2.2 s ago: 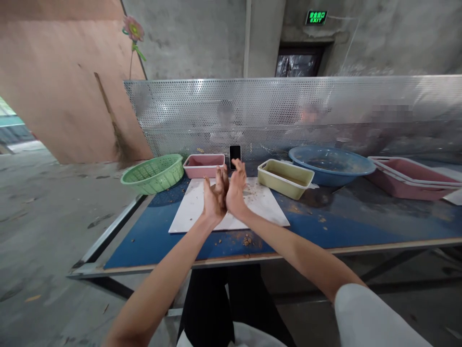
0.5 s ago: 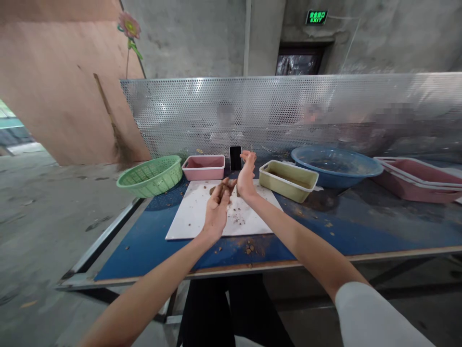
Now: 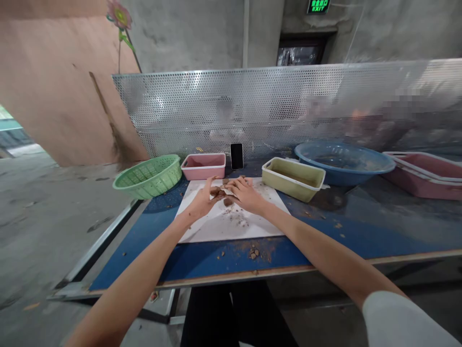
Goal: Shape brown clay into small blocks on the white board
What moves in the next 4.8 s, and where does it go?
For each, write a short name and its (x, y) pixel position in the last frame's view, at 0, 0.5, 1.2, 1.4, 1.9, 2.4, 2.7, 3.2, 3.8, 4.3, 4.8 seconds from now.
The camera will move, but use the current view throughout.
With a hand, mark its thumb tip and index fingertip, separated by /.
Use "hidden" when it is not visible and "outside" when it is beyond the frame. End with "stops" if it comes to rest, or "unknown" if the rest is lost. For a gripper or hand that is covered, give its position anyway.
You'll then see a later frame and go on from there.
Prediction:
right hand: (225, 197)/(222, 188) (224, 200)/(225, 196) (224, 201)/(225, 197) (224, 202)/(224, 199) (224, 201)/(225, 198) (225, 198)/(226, 197) (225, 198)/(227, 197) (225, 198)/(226, 197) (224, 199)/(225, 197) (225, 202)/(227, 200) (226, 203)/(228, 201)

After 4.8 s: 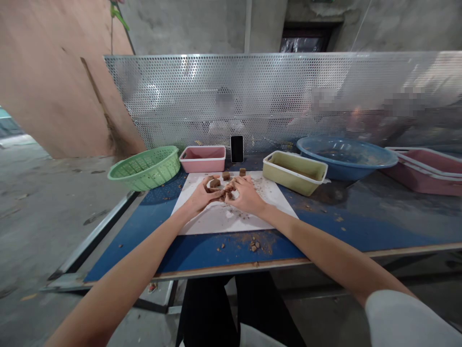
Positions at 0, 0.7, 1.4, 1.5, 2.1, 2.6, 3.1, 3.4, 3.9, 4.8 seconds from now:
left hand: (227, 193)/(220, 178) (222, 196)/(218, 182) (222, 186)/(223, 190) (225, 188)/(225, 190) (225, 189)/(225, 190) (226, 189)/(225, 191) (226, 189)/(225, 191) (227, 190)/(225, 192) (226, 189)/(224, 195) (224, 187)/(223, 190)
right hand: (226, 195)/(228, 193) (230, 184)/(232, 189) (224, 190)/(228, 188) (224, 190)/(229, 189) (222, 194)/(228, 192) (221, 194)/(224, 189) (220, 192)/(225, 190) (221, 191)/(225, 190) (223, 192)/(224, 190) (223, 190)/(220, 185)

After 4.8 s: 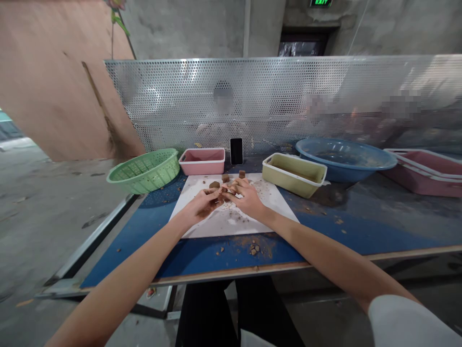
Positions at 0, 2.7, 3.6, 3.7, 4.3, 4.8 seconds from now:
left hand: (224, 190)/(223, 193) (209, 174)/(231, 170) (230, 175)/(231, 166) (227, 167)/(231, 162) (228, 190)/(230, 189) (225, 186)/(228, 184)
right hand: (222, 193)/(220, 188) (212, 174)/(226, 136) (241, 143)/(237, 141) (237, 144)/(234, 143) (222, 194)/(224, 188) (225, 189)/(225, 185)

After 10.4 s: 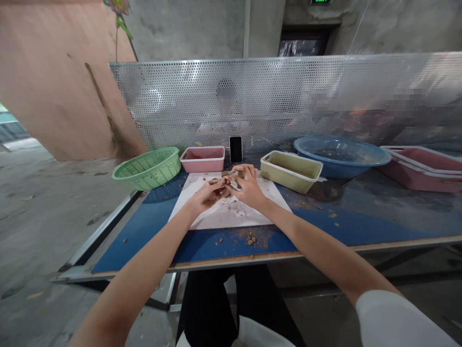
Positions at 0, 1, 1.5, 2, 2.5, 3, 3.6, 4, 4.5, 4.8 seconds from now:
left hand: (227, 181)/(226, 182) (208, 199)/(208, 194) (215, 180)/(213, 179) (218, 180)/(216, 177) (223, 181)/(220, 181) (224, 182)/(222, 182) (224, 181)/(222, 181) (224, 181)/(222, 180) (223, 179)/(222, 181) (223, 197)/(220, 192)

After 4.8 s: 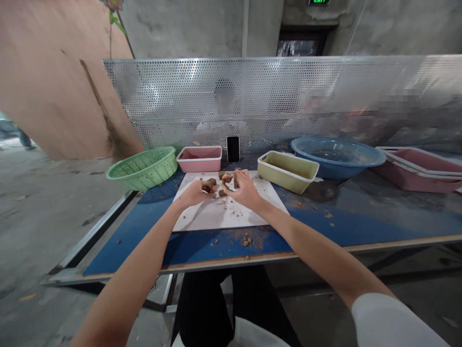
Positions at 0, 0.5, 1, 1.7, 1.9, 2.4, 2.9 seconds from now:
left hand: (218, 197)/(216, 193) (221, 182)/(222, 187) (221, 183)/(219, 185) (220, 187)/(219, 191) (219, 182)/(218, 186) (219, 184)/(219, 186) (219, 184)/(221, 182)

